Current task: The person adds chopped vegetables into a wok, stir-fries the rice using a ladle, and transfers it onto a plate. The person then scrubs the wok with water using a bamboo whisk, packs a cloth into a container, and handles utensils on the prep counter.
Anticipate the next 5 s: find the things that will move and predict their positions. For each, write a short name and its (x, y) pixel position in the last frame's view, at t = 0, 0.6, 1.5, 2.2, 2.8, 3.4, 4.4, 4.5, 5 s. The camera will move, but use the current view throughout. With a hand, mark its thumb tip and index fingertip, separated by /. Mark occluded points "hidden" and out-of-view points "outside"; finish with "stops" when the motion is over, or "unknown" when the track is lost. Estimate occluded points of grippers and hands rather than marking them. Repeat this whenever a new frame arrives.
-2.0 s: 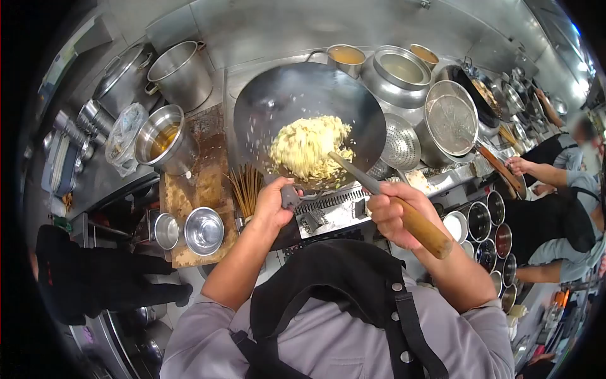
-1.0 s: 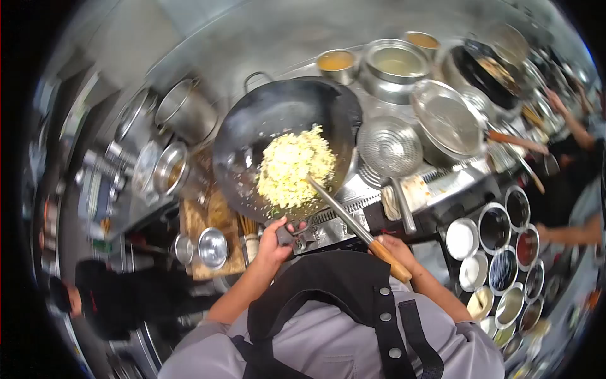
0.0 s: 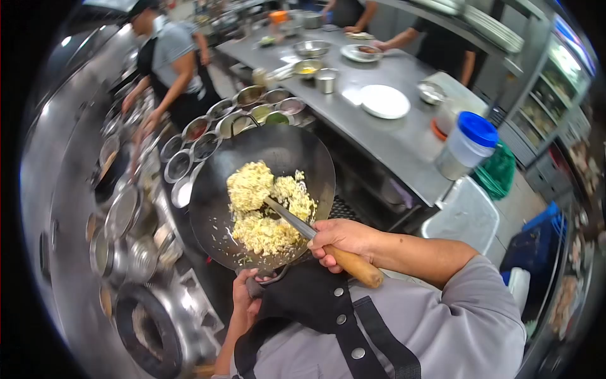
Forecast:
large black wok: (262, 197) (328, 156) (299, 166) (313, 151) (315, 148) (311, 154) (335, 153) (333, 180) (314, 180)
steel ladle with wooden handle: (295, 222) (410, 119) (401, 127) (396, 130) (402, 121) (429, 102) (426, 198) (437, 193) (436, 170)
dark gray cloth: (254, 284) (302, 228) (272, 239) (308, 221) (302, 223) (277, 218) (319, 201) (325, 262) (301, 281)
egg fried rice: (268, 213) (323, 183) (297, 190) (315, 175) (313, 172) (316, 178) (318, 166) (317, 153) (297, 159)
left hand: (254, 265)/(257, 269) (305, 210)/(304, 216) (277, 224)/(283, 226) (307, 206)/(310, 210) (302, 206)/(305, 205) (283, 200)/(282, 202) (317, 195)/(320, 200) (326, 241)/(328, 236) (305, 264)/(306, 261)
right hand: (314, 239)/(316, 235) (418, 150)/(418, 143) (411, 155)/(416, 148) (415, 116)/(414, 116) (408, 158)/(414, 143) (423, 187)/(430, 165) (433, 291)/(434, 263) (437, 300)/(440, 273) (445, 260)/(450, 226)

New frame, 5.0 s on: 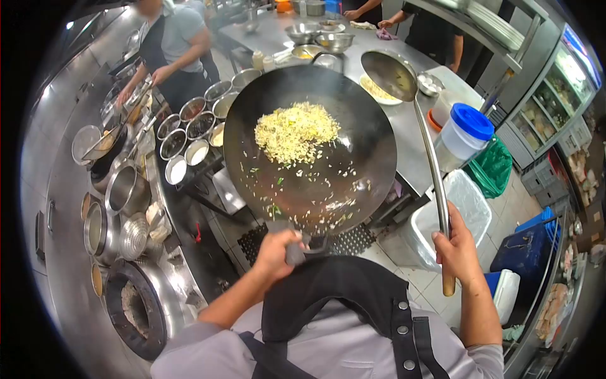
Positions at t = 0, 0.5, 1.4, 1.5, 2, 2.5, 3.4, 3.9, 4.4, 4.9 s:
large black wok: (310, 150) (315, 173) (302, 116) (298, 111) (318, 101) (352, 55) (364, 29) (368, 28) stops
steel ladle with wooden handle: (428, 147) (332, 204) (403, 102) (404, 103) (421, 77) (404, 65) (389, 99) (389, 101) (395, 98) (381, 87)
dark gray cloth: (292, 248) (268, 224) (278, 161) (282, 157) (313, 136) (341, 100) (336, 50) (340, 50) stops
egg fried rice: (295, 133) (294, 174) (383, 83) stops
left hand: (297, 231)/(297, 229) (276, 208)/(275, 207) (282, 147)/(282, 151) (285, 143)/(285, 148) (313, 120)/(313, 124) (344, 90)/(345, 92) (342, 47)/(341, 47) (345, 47)/(345, 46) stops
right hand: (434, 235)/(441, 202) (366, 225)/(344, 222) (403, 129)/(402, 124) (405, 130)/(406, 121) (421, 123)/(428, 106) (406, 103)/(411, 91) (400, 129)/(401, 109) (395, 127)/(397, 108) (396, 128)/(402, 109) (387, 116)/(392, 98)

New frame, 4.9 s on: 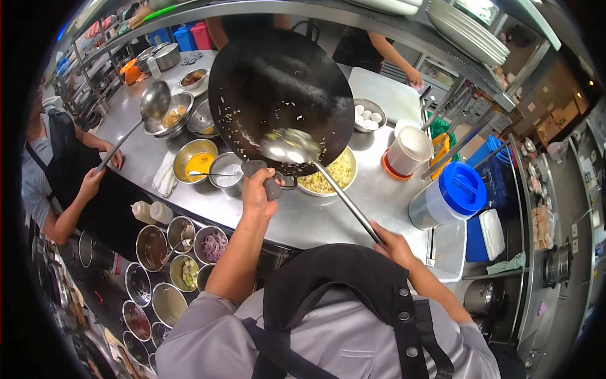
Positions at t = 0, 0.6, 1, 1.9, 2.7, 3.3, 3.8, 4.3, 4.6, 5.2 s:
large black wok: (281, 101) (249, 101) (236, 119) outside outside stops
steel ladle with wooden handle: (337, 189) (365, 177) (397, 180) (253, 306) hidden hidden hidden hidden hidden hidden
dark gray cloth: (265, 180) (233, 177) (225, 203) outside outside outside outside outside outside outside
left hand: (270, 168)/(266, 165) (239, 165)/(232, 160) (229, 190)/(225, 188) outside outside outside outside outside outside outside
right hand: (376, 242)/(372, 217) (408, 229)/(401, 204) (429, 247)/(429, 220) (338, 317)/(324, 322) unknown

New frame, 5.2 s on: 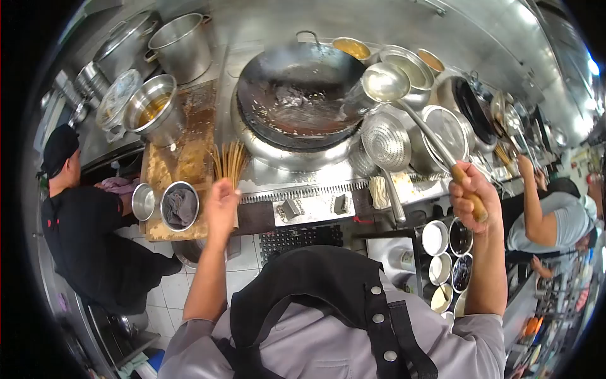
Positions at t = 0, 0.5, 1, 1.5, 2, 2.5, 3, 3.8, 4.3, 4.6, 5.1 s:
steel ladle with wooden handle: (426, 131) (419, 122) (433, 90) (449, 77) (360, 111) (430, 156) (400, 189) stops
dark gray cloth: (180, 207) (180, 207) (180, 207) (180, 207) (180, 207) (180, 207) (180, 207) (172, 198) (250, 174) (265, 154) (283, 138)
bamboo wok whisk: (228, 166) (228, 166) (228, 166) (228, 166) (228, 166) (228, 166) (229, 177) (307, 78) (273, 85) (356, 119) (323, 113)
perforated steel skimmer: (385, 142) (385, 142) (383, 112) (362, 59) (300, 42) (388, 105) (388, 135) stops
left hand: (236, 191)/(228, 179) (391, 208)/(390, 208) (411, 162)/(400, 155) (394, 88)/(394, 92) (347, 105)/(331, 92) (417, 156)/(413, 150) (275, 194)/(258, 174) (171, 192)/(166, 182) (231, 160)/(253, 155) (246, 133)/(266, 136) (289, 124)/(286, 125)
right hand: (468, 176)/(461, 163) (445, 189)/(445, 163) (441, 100)/(440, 100) (481, 95)/(479, 97) (401, 183)/(401, 149) (436, 228)/(435, 201) (400, 240)/(407, 220) (323, 118)/(315, 84) (306, 84)/(297, 74) (403, 100)/(377, 94) (379, 98)/(358, 90)

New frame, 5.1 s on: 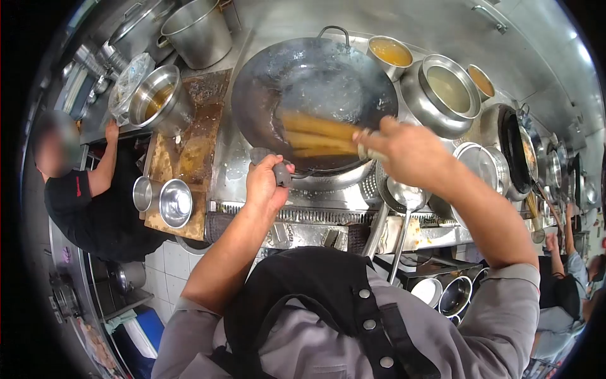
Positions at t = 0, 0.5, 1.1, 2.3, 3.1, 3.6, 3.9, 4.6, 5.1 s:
large black wok: (313, 104) (312, 103) (314, 86) (313, 100) (322, 102) stops
steel ladle with wooden handle: (401, 242) (401, 242) (401, 242) (401, 242) (401, 242) (401, 242) (401, 242) (388, 259) (435, 198)
dark gray cloth: (274, 166) (260, 162) (233, 149) (263, 180) (177, 204) stops
bamboo wok whisk: (331, 137) (285, 116) (323, 109) (307, 81) (244, 174) stops
left hand: (279, 154)/(276, 154) (267, 154)/(255, 148) (252, 161)/(226, 126) (255, 177)/(246, 169) (268, 275)/(269, 270) (292, 246)/(286, 242) (252, 233)/(262, 232) (261, 243)/(266, 241) (256, 208)/(242, 190)
right hand: (394, 147)/(367, 129) (324, 138)/(304, 118) (361, 195)/(361, 152) (287, 153)/(304, 105) (351, 271)/(361, 265) (352, 257)/(363, 244) (340, 268)/(353, 255) (375, 307)/(385, 293) (406, 272)/(417, 252)

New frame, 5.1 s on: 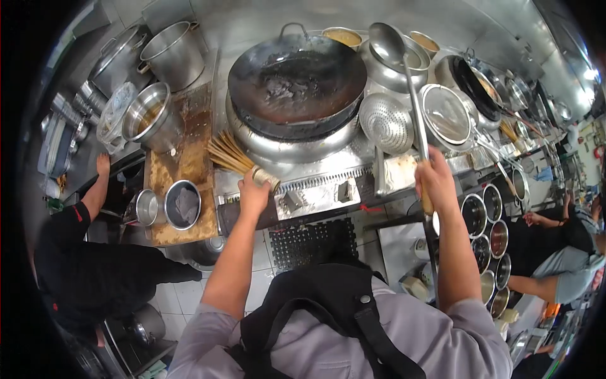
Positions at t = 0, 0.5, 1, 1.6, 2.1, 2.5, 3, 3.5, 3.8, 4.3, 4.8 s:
steel ladle with wooden handle: (415, 106) (365, 42) (397, 34) (426, 63) (429, 60) (430, 51) (388, 63) (426, 60) (435, 54) (405, 72) (357, 92)
bamboo wok whisk: (241, 163) (238, 162) (227, 156) (312, 71) stops
perforated steel skimmer: (386, 124) (386, 124) (386, 124) (386, 124) (388, 113) (303, 35) (251, 64) (259, 80) stops
round steel ring stand: (365, 145) (365, 145) (365, 145) (365, 145) (365, 145) (365, 145) (365, 145) (365, 145) (365, 145) (397, 131) (297, 87)
left hand: (267, 180)/(249, 168) (258, 173)/(239, 164) (256, 191)/(228, 175) (327, 108)/(323, 92) (398, 164)/(386, 148) (331, 108)/(305, 86) (272, 109)/(260, 103) (259, 142)/(268, 142) (379, 149)/(381, 139) (397, 134)/(394, 133) (306, 95)/(308, 86)
right hand: (420, 163)/(420, 147) (376, 38)/(373, 40) (422, 59)/(418, 50) (431, 76)/(434, 76) (442, 57)/(442, 60) (443, 60)/(443, 61) (404, 102)/(402, 88) (439, 55)/(441, 57) (465, 60)/(463, 62) (436, 101)/(425, 88) (370, 129)/(368, 115)

